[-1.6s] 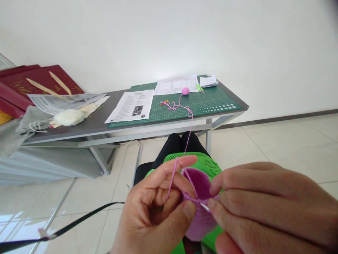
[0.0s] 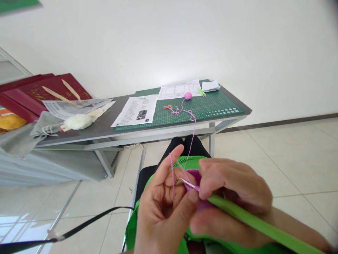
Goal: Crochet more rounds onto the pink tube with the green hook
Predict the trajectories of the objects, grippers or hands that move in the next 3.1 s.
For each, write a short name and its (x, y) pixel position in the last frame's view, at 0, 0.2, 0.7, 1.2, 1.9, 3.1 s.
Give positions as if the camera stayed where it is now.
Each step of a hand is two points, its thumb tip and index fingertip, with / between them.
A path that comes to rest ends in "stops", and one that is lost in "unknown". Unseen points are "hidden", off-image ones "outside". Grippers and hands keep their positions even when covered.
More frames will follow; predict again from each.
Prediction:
pink crocheted tube: (199, 194) (201, 203) (200, 198) (202, 198) (202, 201) (208, 220)
green crochet hook: (248, 219) (251, 220) (247, 217) (256, 213) (245, 220) (251, 219)
left hand: (206, 187)/(181, 149) (205, 185)/(181, 147) (197, 185)/(177, 146) (203, 186)/(181, 146) (202, 196)/(193, 153) (209, 203)/(200, 160)
right hand: (199, 216)/(211, 214) (207, 187)/(204, 204) (205, 181)/(199, 194) (208, 178)/(210, 206) (219, 190)/(210, 209) (221, 188)/(216, 207)

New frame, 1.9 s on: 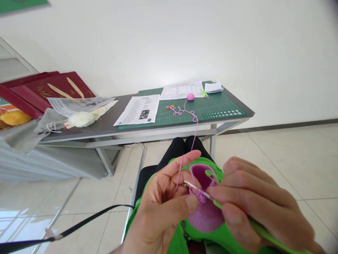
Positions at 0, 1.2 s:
pink crocheted tube: (205, 200) (211, 220)
left hand: (206, 195)/(197, 153) (213, 202)/(203, 160)
right hand: (223, 191)/(213, 209) (225, 188)/(220, 207)

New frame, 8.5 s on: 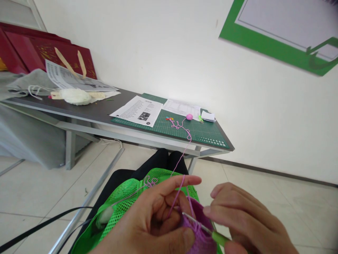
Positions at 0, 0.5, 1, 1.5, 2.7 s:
pink crocheted tube: (200, 229) (194, 225) (189, 200) (201, 229) (203, 223)
green crochet hook: (221, 239) (209, 224) (215, 231) (223, 238) (228, 227)
left hand: (199, 226)/(197, 181) (202, 213)/(192, 172) (198, 198)/(185, 165) (207, 213)/(199, 166) (208, 223)/(199, 181)
right hand: (232, 248)/(210, 223) (212, 206)/(203, 232) unknown

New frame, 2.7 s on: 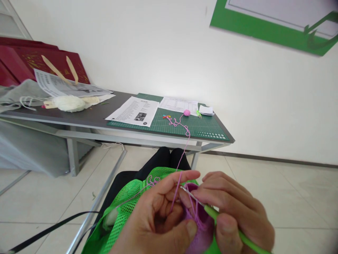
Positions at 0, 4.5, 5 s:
pink crocheted tube: (200, 222) (193, 208) (186, 202)
green crochet hook: (224, 224) hidden (199, 171)
right hand: (222, 224)/(195, 205) outside/(197, 176) (216, 229)/(190, 171)

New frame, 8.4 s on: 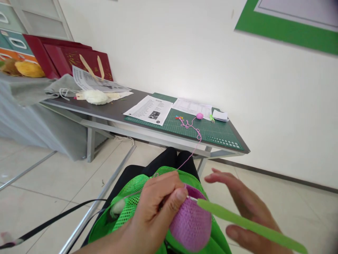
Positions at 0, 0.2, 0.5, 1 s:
pink crocheted tube: (191, 220) (195, 233) (195, 227) (199, 219)
green crochet hook: (246, 224) (240, 234) (234, 246) (235, 244)
left hand: (187, 187)/(178, 215) (199, 208)/(186, 231) (204, 212)/(186, 225) (201, 222)/(190, 159)

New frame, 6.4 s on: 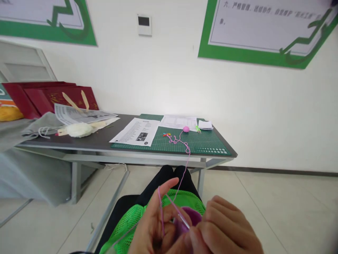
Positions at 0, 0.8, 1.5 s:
pink crocheted tube: hidden (199, 249) outside
green crochet hook: (185, 222) outside outside
right hand: (182, 210)/(195, 236) (216, 235)/outside (267, 245)/outside

